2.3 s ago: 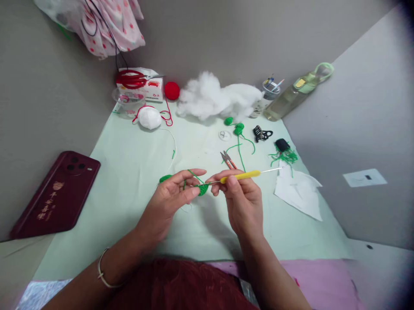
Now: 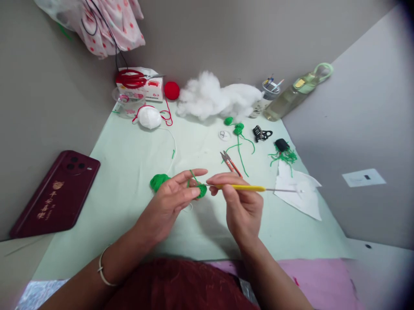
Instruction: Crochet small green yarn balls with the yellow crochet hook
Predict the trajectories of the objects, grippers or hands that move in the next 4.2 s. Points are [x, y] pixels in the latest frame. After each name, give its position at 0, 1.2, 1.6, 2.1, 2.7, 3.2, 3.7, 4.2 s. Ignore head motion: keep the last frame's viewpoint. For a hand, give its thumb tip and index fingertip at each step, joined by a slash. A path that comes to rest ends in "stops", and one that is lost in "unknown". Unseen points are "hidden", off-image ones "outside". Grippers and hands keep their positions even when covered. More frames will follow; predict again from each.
yellow crochet hook: [246, 188] [229, 219] [241, 188] [248, 183] [242, 178] [236, 182] [243, 178] [213, 230]
right hand: [228, 184]/[214, 185] [208, 200]/[196, 191] [223, 184]/[211, 184] [229, 181]/[218, 180] [227, 179]/[215, 181] [222, 180]/[211, 183] [232, 178]/[218, 182] [205, 204]/[190, 196]

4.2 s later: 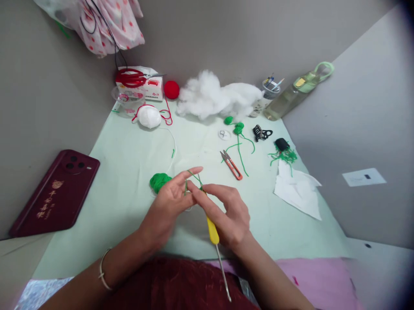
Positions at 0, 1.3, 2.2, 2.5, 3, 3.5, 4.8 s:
yellow crochet hook: [212, 229] [241, 178] [229, 209] [248, 182] [242, 178] [244, 220] [242, 188]
small green crochet piece: [201, 190] [199, 191] [200, 189] [193, 183] [199, 192] [197, 189] [201, 190]
left hand: [207, 189]/[204, 169] [200, 188]/[202, 173] [204, 186]/[203, 168] [196, 180]/[201, 171] [199, 188]/[202, 173] stops
right hand: [205, 203]/[190, 195] [230, 178]/[216, 183] [208, 192]/[198, 186] [228, 182]/[216, 180] [230, 177]/[217, 182] [216, 205]/[204, 197] [220, 183]/[209, 182]

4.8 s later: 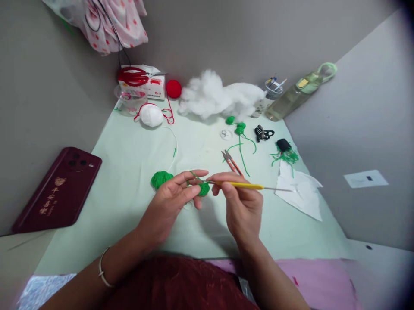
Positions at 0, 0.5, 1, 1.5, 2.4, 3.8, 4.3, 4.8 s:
yellow crochet hook: [245, 186] [249, 189] [224, 224] [241, 196] [220, 211] [241, 176] [238, 173] [241, 179]
small green crochet piece: [203, 189] [198, 188] [198, 195] [199, 188] [198, 190] [195, 180] stops
left hand: [205, 185]/[208, 175] [199, 187]/[202, 173] [202, 183]/[204, 168] [204, 185]/[202, 163] [200, 177]/[202, 163] [200, 177]/[200, 171] [199, 177]/[199, 170] [200, 177]/[197, 158]
right hand: [222, 181]/[211, 180] [225, 186]/[212, 185] [209, 198]/[195, 192] [215, 189]/[205, 185] [209, 189]/[198, 182] [228, 174]/[215, 175] [223, 172]/[210, 174] [222, 177]/[207, 179]

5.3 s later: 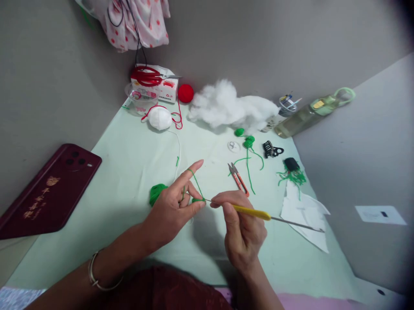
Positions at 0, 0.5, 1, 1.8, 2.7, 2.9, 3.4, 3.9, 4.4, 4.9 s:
yellow crochet hook: [250, 212] [224, 234] [226, 240] [260, 203] [261, 237] [245, 250] [265, 217] [275, 220] [255, 204] [257, 202]
small green crochet piece: [199, 201] hidden hidden [206, 207] [204, 203] [205, 206] [209, 210] [202, 203] [206, 206] [206, 207]
left hand: [206, 202]/[199, 162] [215, 204]/[198, 164] [215, 202]/[208, 173] [209, 207]/[212, 185] [205, 205]/[212, 188] [211, 209]/[210, 182] [213, 209]/[215, 181] [210, 197]/[214, 183] [208, 205]/[212, 185] [208, 212]/[211, 188]
right hand: [227, 204]/[213, 205] [211, 207]/[203, 197] [215, 208]/[206, 201] [243, 198]/[228, 203] [230, 220]/[218, 218] [219, 221]/[209, 213] [241, 208]/[227, 209] [243, 207]/[232, 205] [237, 200]/[226, 201] [242, 198]/[229, 200]

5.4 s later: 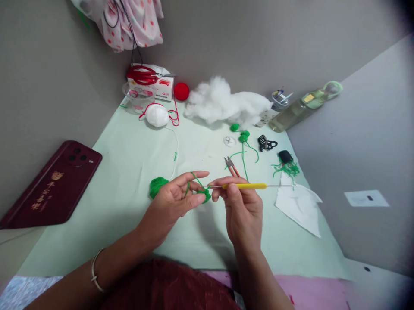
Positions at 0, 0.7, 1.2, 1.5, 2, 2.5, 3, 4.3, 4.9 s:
yellow crochet hook: [246, 186] [251, 189] [250, 189] [249, 186] [240, 184] [242, 199] [246, 187] [249, 231] [226, 249]
small green crochet piece: [204, 195] [201, 195] [202, 197] [204, 198] [207, 205] [208, 204] [205, 199] [200, 190] [200, 189]
left hand: [208, 192]/[207, 174] [203, 190]/[206, 176] [205, 192]/[208, 181] [206, 195]/[209, 182] [211, 203]/[213, 182] [211, 202]/[199, 163] [207, 195]/[199, 162] [204, 191]/[197, 167] [208, 191]/[197, 164]
right hand: [230, 183]/[219, 185] [235, 186]/[222, 187] [232, 186]/[220, 190] [234, 185]/[222, 191] [230, 183]/[221, 193] [226, 198]/[215, 198] [235, 185]/[224, 191] [218, 210]/[208, 203] [207, 212]/[201, 203]

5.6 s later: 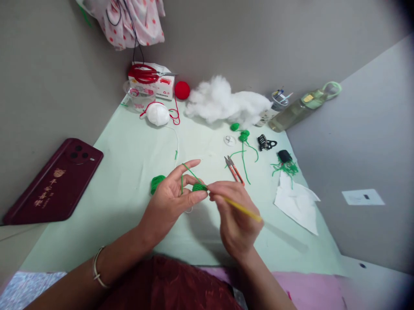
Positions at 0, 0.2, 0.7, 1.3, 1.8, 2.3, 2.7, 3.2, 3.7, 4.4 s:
yellow crochet hook: [242, 209] [239, 215] [245, 187] [252, 194] [255, 190] [260, 196] [245, 183] [239, 215] [221, 222] [248, 188]
small green crochet piece: [199, 188] [202, 192] [202, 190] [197, 188] [200, 188] [197, 184] [202, 190] [202, 192] [199, 197] [198, 191]
left hand: [208, 190]/[199, 162] [209, 185]/[208, 170] [204, 186]/[207, 173] [202, 191]/[204, 175] [203, 184]/[207, 167] [201, 179]/[207, 173] [201, 187]/[204, 174] [204, 184]/[208, 174] [205, 183]/[208, 173] [201, 189]/[204, 174]
right hand: [215, 196]/[206, 188] [217, 198]/[210, 190] [229, 183]/[219, 185] [229, 189]/[218, 188] [235, 187]/[224, 186] [232, 188]/[221, 182] [230, 181]/[219, 184] [216, 197]/[207, 188] [210, 197]/[202, 187] [228, 185]/[217, 186]

